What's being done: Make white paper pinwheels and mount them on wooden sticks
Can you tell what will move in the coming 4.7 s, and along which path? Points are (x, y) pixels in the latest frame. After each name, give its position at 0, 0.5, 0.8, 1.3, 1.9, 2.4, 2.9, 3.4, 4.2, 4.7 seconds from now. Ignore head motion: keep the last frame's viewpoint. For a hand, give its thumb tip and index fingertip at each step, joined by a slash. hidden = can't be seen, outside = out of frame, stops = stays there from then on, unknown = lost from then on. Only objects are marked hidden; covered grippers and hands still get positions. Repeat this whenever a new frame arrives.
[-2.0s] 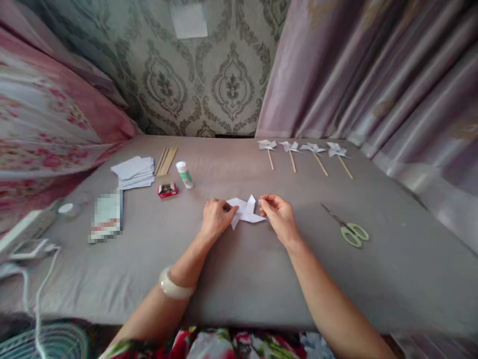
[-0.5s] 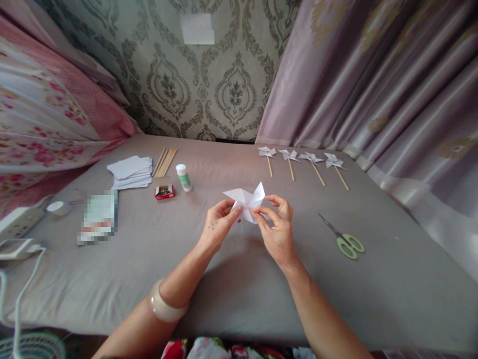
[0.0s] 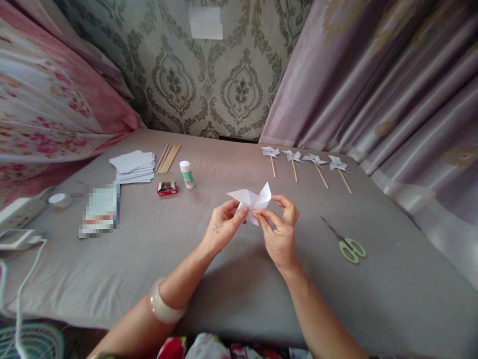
right hand: (257, 214)/(254, 213) (257, 214)/(254, 214) (257, 214)/(254, 214) (257, 215)/(254, 214) (257, 214)/(254, 215) (256, 213)/(255, 214) (255, 214)/(263, 206) (253, 212)/(258, 203) (253, 213)/(253, 209) (250, 215)/(249, 213)

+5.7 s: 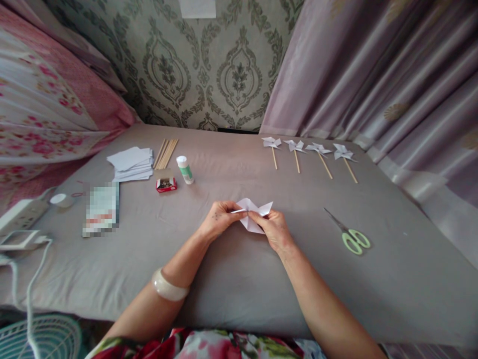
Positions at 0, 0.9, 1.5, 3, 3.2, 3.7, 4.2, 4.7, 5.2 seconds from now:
white paper pinwheel: (250, 213) (250, 211) (256, 220) (254, 219) (253, 218) (252, 209) (251, 199) (257, 204) (266, 201)
left hand: (250, 214)/(246, 215) (250, 211)/(246, 212) (251, 222)/(255, 214) (249, 219)/(255, 215) (249, 217)/(254, 213) (253, 214)/(251, 211) (247, 205)/(244, 206) (253, 219)/(257, 204) (182, 166)/(186, 169)
right hand: (248, 213)/(249, 214) (249, 210)/(249, 210) (263, 218)/(259, 213) (263, 217)/(256, 216) (262, 217)/(257, 214) (253, 213)/(253, 208) (267, 203)/(263, 203) (263, 204)/(252, 206) (270, 202)/(268, 200)

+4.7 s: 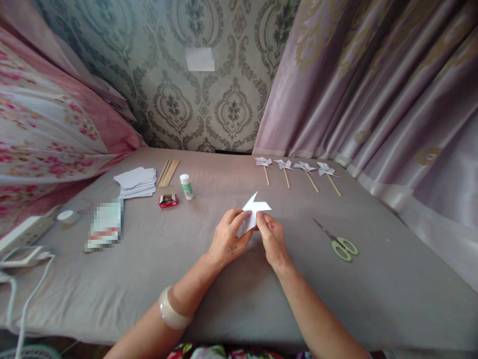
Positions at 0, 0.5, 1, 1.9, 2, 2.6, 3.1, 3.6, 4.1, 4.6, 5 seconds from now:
white paper pinwheel: (252, 213) (260, 211) (249, 217) (238, 222) (239, 223) (247, 224) (247, 224) (247, 224) (241, 223) (272, 207) (275, 224)
wooden stick: hidden hidden hidden hidden hidden (250, 205) (259, 230) (240, 229) (219, 231) (218, 225) (259, 227)
left hand: (250, 228)/(253, 214) (187, 183)/(190, 185) (157, 179)/(159, 179) (173, 180)/(169, 174) unknown
right hand: (257, 213)/(248, 216) (263, 212)/(262, 212) (252, 222)/(251, 220) (249, 222)/(249, 227) (250, 222)/(249, 227) (265, 207)/(260, 203) (265, 207)/(262, 208) (256, 215)/(253, 215) (247, 220)/(253, 227) (272, 208)/(272, 211) (268, 217)/(269, 226)

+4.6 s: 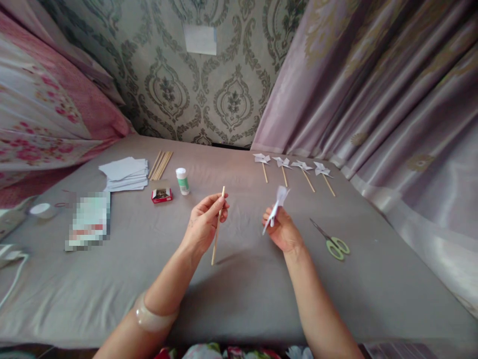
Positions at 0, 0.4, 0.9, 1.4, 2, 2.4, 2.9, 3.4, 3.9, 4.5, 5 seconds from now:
white paper pinwheel: (276, 208) (279, 227) (277, 228) (275, 226) (273, 227) (274, 227) (271, 225) (266, 218) (257, 211) (283, 212) (260, 193)
wooden stick: (218, 225) (264, 229) (263, 226) (261, 224) (263, 225) (263, 225) (262, 224) (246, 244) (233, 252) (256, 250) (250, 240)
left hand: (227, 200)/(228, 198) (267, 234)/(266, 232) (263, 231)/(263, 229) (261, 229)/(261, 228) (264, 232)/(262, 230) (264, 232)/(262, 230) (262, 233)/(261, 229) (260, 229)/(258, 227) (258, 226)/(254, 225) (269, 237)/(270, 238) (255, 222)/(258, 221)
right hand: (274, 209)/(273, 211) (270, 218)/(270, 227) (267, 219)/(268, 229) (268, 221)/(266, 227) (265, 221)/(265, 228) (264, 222)/(265, 229) (266, 222)/(264, 227) (267, 218)/(262, 222) (258, 212)/(256, 211) (278, 215)/(274, 217) (273, 204)/(255, 210)

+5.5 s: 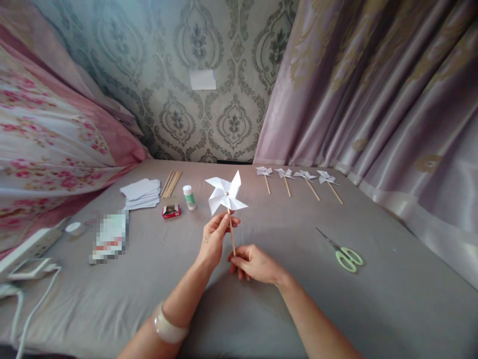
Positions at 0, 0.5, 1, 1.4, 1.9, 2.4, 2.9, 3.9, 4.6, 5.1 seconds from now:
white paper pinwheel: (226, 193) (251, 183) (245, 179) (242, 178) (242, 179) (253, 183) (261, 186) (257, 185) stops
wooden stick: (232, 231) (246, 215) (248, 210) (241, 210) (241, 212) (246, 213) (250, 213) (247, 213) stops
metal thumbtack: (226, 193) (251, 183) (245, 179) (242, 178) (243, 179) (253, 183) (262, 186) (257, 185) stops
left hand: (230, 215)/(234, 214) (251, 229)/(249, 229) (254, 221)/(251, 219) (246, 220)/(244, 217) (246, 220)/(244, 219) (249, 223)/(248, 223) stops
right hand: (226, 260)/(230, 266) (236, 236)/(239, 246) (243, 233)/(246, 241) (262, 198)/(258, 196) (253, 205)/(247, 201) (274, 194)/(275, 175) (279, 195)/(276, 178) (278, 193)/(276, 178) (279, 196)/(275, 185) (276, 202)/(269, 194)

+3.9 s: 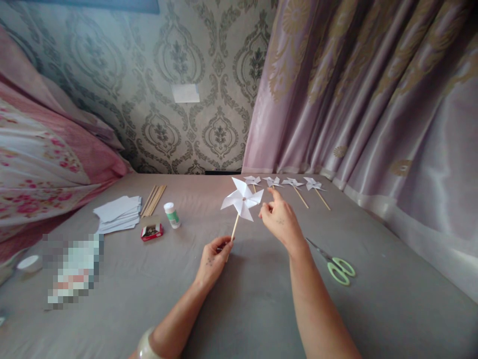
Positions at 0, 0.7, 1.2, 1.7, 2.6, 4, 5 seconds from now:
white paper pinwheel: (243, 198) (246, 198) (244, 197) (211, 192) (211, 191) (216, 183) (232, 182)
wooden stick: (235, 229) (235, 230) (234, 229) (219, 224) (216, 221) (222, 213) (235, 198)
metal thumbtack: (244, 198) (246, 199) (244, 197) (211, 192) (211, 191) (217, 183) (232, 182)
left hand: (235, 242)/(235, 241) (235, 243)/(235, 241) (235, 242)/(234, 240) (226, 234)/(226, 232) (221, 228)/(221, 227) (216, 224)/(216, 224) (220, 226)/(220, 227)
right hand: (265, 207)/(263, 191) (266, 210)/(262, 198) (263, 217)/(257, 207) (229, 239)/(231, 247) (229, 220)/(230, 224) (223, 228)/(222, 232) (234, 206)/(236, 206)

